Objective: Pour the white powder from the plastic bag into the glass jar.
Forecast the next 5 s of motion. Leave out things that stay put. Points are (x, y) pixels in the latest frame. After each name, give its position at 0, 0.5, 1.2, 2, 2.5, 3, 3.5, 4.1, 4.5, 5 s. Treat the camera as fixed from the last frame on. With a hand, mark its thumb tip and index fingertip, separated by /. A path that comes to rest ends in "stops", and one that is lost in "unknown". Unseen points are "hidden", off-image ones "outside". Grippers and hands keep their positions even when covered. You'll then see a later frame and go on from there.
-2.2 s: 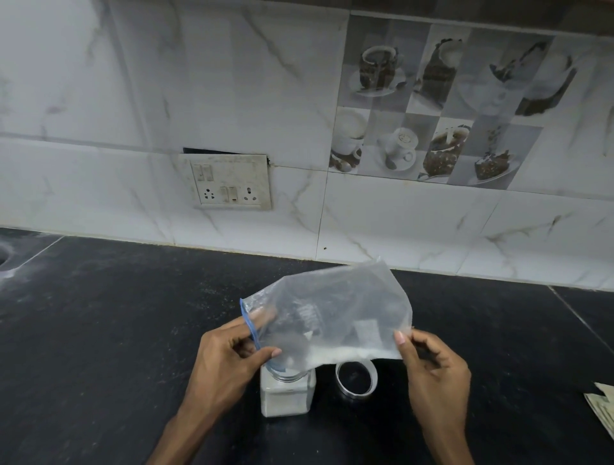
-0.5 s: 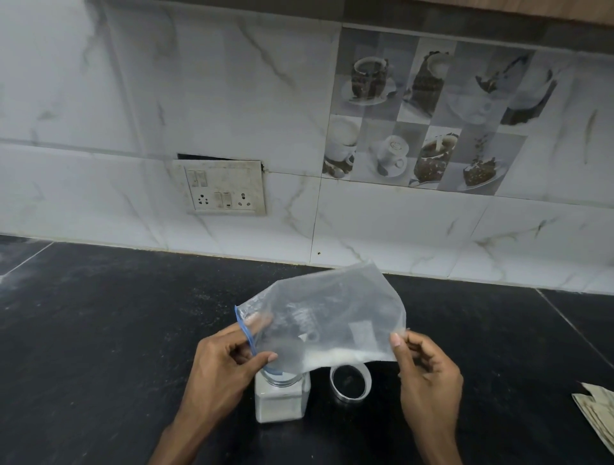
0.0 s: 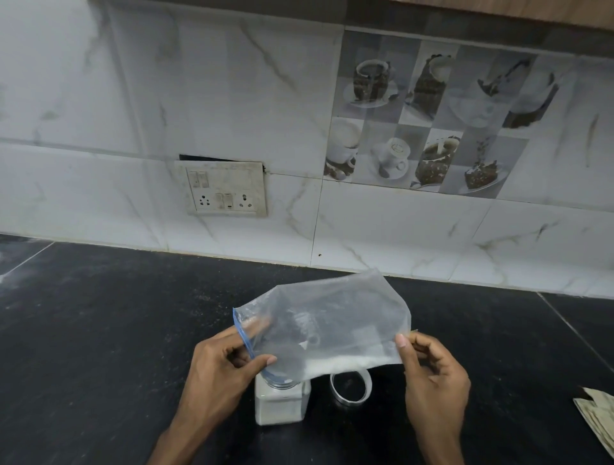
right hand: (394, 340)/(397, 338) (392, 338)/(394, 336) (393, 337)/(395, 335) (378, 348)/(404, 330) (378, 354)/(413, 335) (378, 356)/(404, 340) (374, 350)/(406, 334) (379, 351)/(407, 339) stops

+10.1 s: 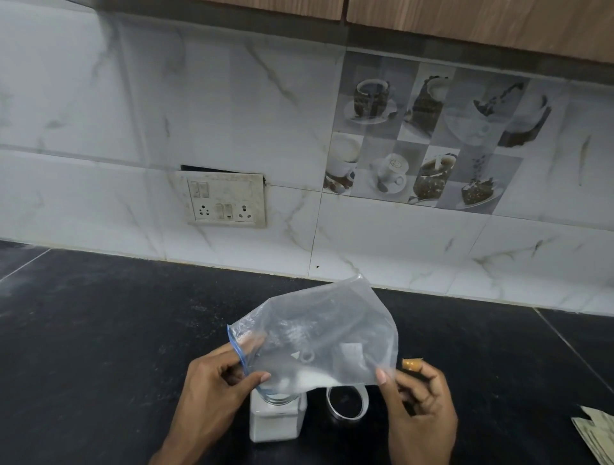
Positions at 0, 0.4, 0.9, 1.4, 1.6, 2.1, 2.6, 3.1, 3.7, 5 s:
clear plastic zip bag with blue seal: (317, 338) (317, 337) (320, 341) (317, 334) (317, 333) (316, 333) (303, 326) (296, 322) (304, 325) (299, 322)
left hand: (270, 377)/(269, 345) (270, 377)/(270, 347) (272, 377)/(270, 347) (270, 374)/(268, 339) (269, 374)/(267, 340) (268, 372)/(266, 340) (264, 379)/(258, 341) (261, 378)/(256, 343) (267, 381)/(261, 342) (268, 388)/(263, 363)
right hand: (377, 372)/(405, 366) (378, 372)/(402, 366) (384, 365)/(408, 360) (382, 362)/(406, 357) (383, 362)/(407, 357) (380, 355)/(401, 352) (375, 337)/(394, 327) (366, 331)/(383, 322) (373, 334)/(394, 327) (367, 335)/(381, 327)

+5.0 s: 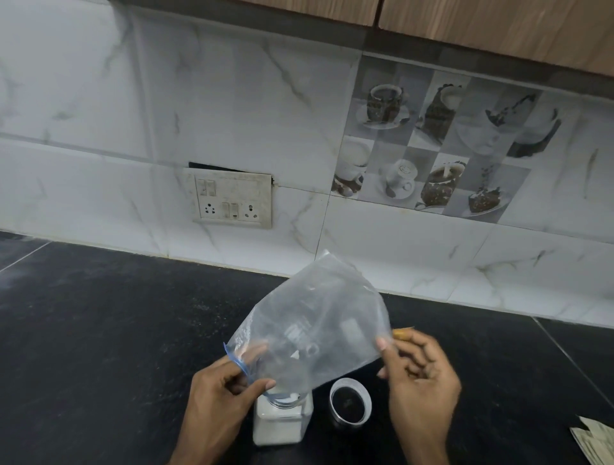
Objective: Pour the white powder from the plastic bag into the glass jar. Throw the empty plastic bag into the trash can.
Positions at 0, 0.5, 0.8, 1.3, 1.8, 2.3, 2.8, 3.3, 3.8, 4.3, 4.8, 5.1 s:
clear plastic zip bag with blue seal: (311, 326) (328, 317) (339, 297) (336, 280) (308, 325) (298, 338) (306, 354) (274, 386) (240, 368) (119, 430) outside outside
left hand: (277, 391)/(272, 366) (275, 356)/(277, 324) (297, 308)/(307, 282) (287, 271)/(254, 197) (256, 323)/(259, 287) (259, 316)/(249, 316) (266, 313)/(248, 267) (250, 365)/(250, 377) (235, 380)/(231, 379) (138, 449)/(134, 432) outside outside
right hand: (379, 342)/(394, 334) (394, 346)/(426, 333) (399, 320)/(472, 259) (379, 309)/(379, 305) (357, 325)/(393, 292) (347, 352)/(366, 312) (313, 343)/(309, 341) (313, 375)/(303, 377) (263, 381)/(274, 348) (183, 423)/(181, 415) outside outside

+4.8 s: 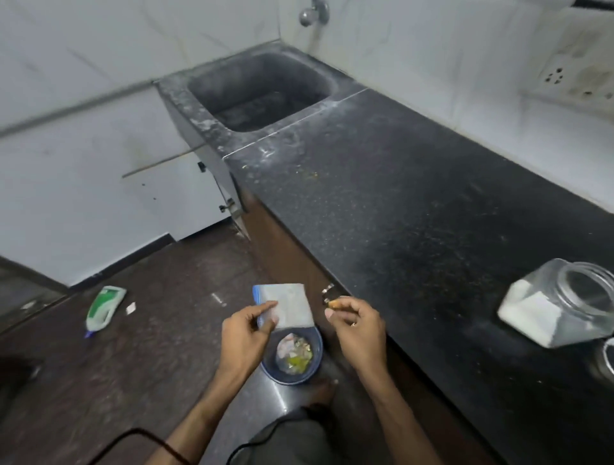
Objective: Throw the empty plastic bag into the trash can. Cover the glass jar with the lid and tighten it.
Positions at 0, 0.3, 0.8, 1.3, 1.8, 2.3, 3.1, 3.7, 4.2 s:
clear plastic zip bag with blue seal: (284, 306) (287, 323) (300, 319) (315, 335) (315, 335) hidden hidden hidden hidden
square glass jar: (558, 305) (558, 305) (558, 305) (558, 305) (558, 305) (580, 303) (571, 293) (561, 295) (562, 295)
round metal-rimmed jar lid: (606, 361) (606, 361) (606, 361) (606, 361) (606, 361) outside outside (596, 275) (596, 274)
left hand: (275, 319)/(275, 303) (279, 324)/(254, 290) (292, 320)/(278, 297) (288, 290)/(269, 271) (426, 179)/(414, 156) (608, 332)/outside outside/(607, 239) (589, 308)/(591, 242) (592, 311)/(598, 242)
right hand: (327, 314)/(330, 309) (356, 317)/(362, 312) (396, 329)/(400, 325) (410, 324)/(412, 322) (479, 267)/(488, 260) (608, 335)/outside (591, 256)/outside (562, 263)/outside (560, 268)/outside

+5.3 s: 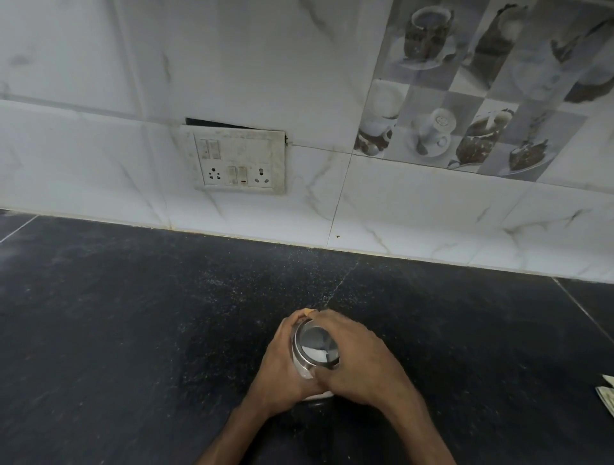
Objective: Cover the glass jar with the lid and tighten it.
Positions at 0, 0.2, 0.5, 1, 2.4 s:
square glass jar: (313, 367) (312, 368) (312, 368) (311, 365) (311, 289)
round metal-rimmed jar lid: (317, 344) (317, 345) (316, 345) (317, 342) (316, 261)
left hand: (341, 383)/(313, 309) (341, 382)/(313, 309) (340, 382)/(314, 308) (338, 384)/(311, 311) (327, 305)/(309, 242)
right hand: (307, 371)/(307, 305) (299, 373)/(311, 299) (298, 372)/(310, 300) (291, 364)/(324, 301) (288, 258)/(315, 234)

